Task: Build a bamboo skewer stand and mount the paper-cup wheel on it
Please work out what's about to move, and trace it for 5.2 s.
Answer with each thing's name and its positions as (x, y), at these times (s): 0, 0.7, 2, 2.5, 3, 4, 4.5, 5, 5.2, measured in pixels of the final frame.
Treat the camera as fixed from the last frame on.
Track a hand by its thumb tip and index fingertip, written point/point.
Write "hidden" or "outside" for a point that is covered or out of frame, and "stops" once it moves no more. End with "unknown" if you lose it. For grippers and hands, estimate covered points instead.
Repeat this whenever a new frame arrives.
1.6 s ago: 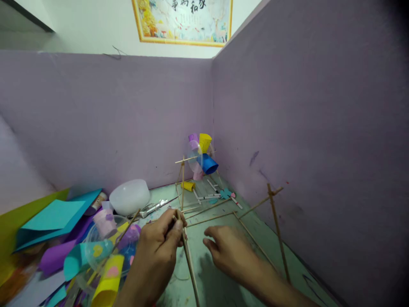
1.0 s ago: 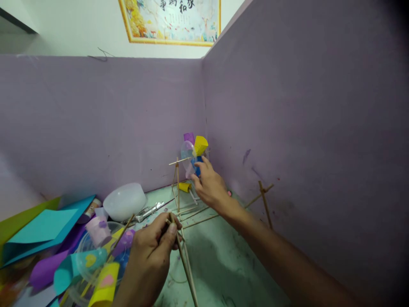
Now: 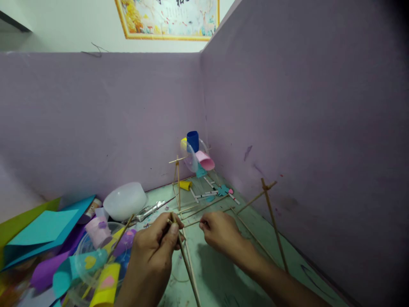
crossed pair of tied bamboo skewers: (183, 252) (183, 248) (179, 251) (184, 251) (179, 245) (173, 239) (180, 237) (178, 237) (175, 236)
left hand: (181, 222)/(185, 233) (180, 221)/(183, 230) (179, 222)/(183, 235) (178, 224)/(183, 227) (182, 224)/(187, 224) (184, 248)/(172, 231) (203, 279)/(202, 288) stops
right hand: (203, 225)/(202, 229) (203, 242)/(200, 245) (193, 160)/(195, 161) (206, 224)/(201, 223) (189, 235)/(177, 228) (186, 240)/(182, 243) unknown

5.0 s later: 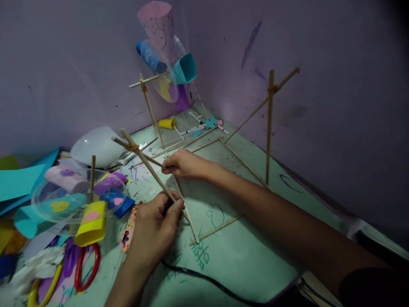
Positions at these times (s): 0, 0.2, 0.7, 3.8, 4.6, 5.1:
crossed pair of tied bamboo skewers: (152, 171) (152, 172) (154, 172) (163, 174) (168, 173) (155, 178)
floral hot glue gun: (129, 230) (129, 230) (129, 230) (129, 230) outside (230, 222)
left hand: (182, 201)/(182, 206) (183, 201)/(184, 207) (184, 201)/(186, 207) (179, 204)/(184, 214) (183, 206)/(186, 216) (181, 205)/(183, 211)

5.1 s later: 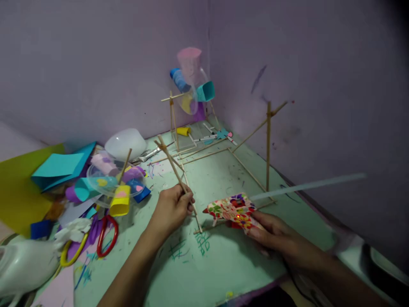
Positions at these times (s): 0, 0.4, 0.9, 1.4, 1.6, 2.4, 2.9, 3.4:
floral hot glue gun: (231, 210) (226, 206) (225, 211) (221, 211) (220, 212) (220, 212) (220, 212) (227, 194)
right hand: (247, 228)/(233, 221) (238, 222)/(227, 204) (231, 227)/(222, 207) (226, 226)/(216, 206) (226, 228)/(214, 206) (226, 230)/(213, 211) (226, 230)/(214, 211) (229, 211)/(220, 197)

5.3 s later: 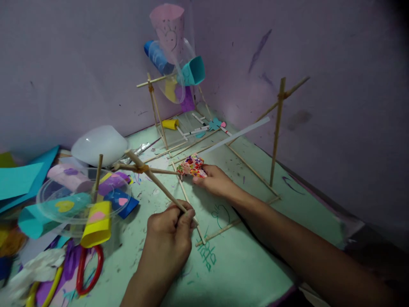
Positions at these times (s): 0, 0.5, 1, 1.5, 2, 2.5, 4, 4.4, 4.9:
crossed pair of tied bamboo skewers: (157, 182) (176, 182) (182, 176) (181, 177) (189, 177) (194, 168) (183, 179) (175, 175) (166, 175)
floral hot glue gun: (192, 166) (194, 167) (196, 164) (209, 171) (207, 187) stops
left hand: (191, 211)/(197, 221) (191, 211)/(195, 227) (190, 214)/(195, 226) (188, 213)/(190, 231) (189, 216)/(193, 230) (189, 214)/(196, 218) (189, 224)/(193, 219) (191, 230)/(190, 219) (195, 220)/(198, 223)
right hand: (192, 179)/(189, 177) (193, 179)/(190, 177) (197, 177)/(194, 168) (222, 181)/(210, 165) (190, 170)/(181, 161) (172, 172)/(170, 174) (174, 172)/(173, 174) (176, 170)/(174, 173) (176, 169)/(174, 172)

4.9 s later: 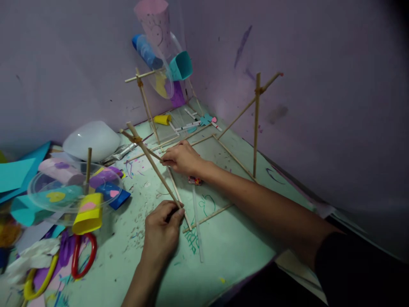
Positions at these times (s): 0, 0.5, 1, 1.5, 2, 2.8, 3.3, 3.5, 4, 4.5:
crossed pair of tied bamboo skewers: (155, 168) (156, 167) (157, 167) (161, 167) (159, 168) (160, 167) (151, 169) (152, 168) (154, 170) (148, 172)
floral hot glue gun: (195, 180) (195, 180) (195, 180) (195, 180) (195, 180) (195, 180) (195, 180) (195, 180) (197, 170) (197, 153)

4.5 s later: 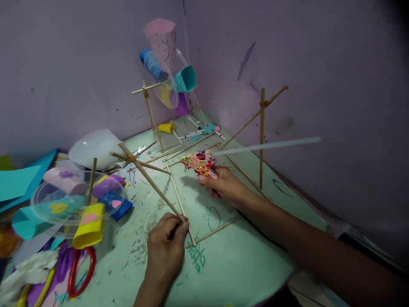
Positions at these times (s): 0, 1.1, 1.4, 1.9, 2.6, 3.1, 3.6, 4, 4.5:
crossed pair of tied bamboo skewers: (151, 182) (177, 175) (185, 169) (185, 166) (185, 166) (185, 166) (184, 166) (184, 165) (188, 167)
floral hot glue gun: (201, 163) (179, 180) (170, 186) (163, 188) (164, 186) (169, 179) (185, 180) (151, 203) (151, 203)
left hand: (186, 222)/(189, 227) (186, 224)/(190, 231) (185, 227)/(189, 235) stops
right hand: (198, 177)/(201, 180) (180, 188)/(187, 190) (179, 191)/(190, 193) (174, 193)/(186, 192) (175, 191)/(188, 193) (182, 187)/(186, 181) (206, 184)/(196, 169) (172, 173)/(165, 166) (161, 175)/(160, 176)

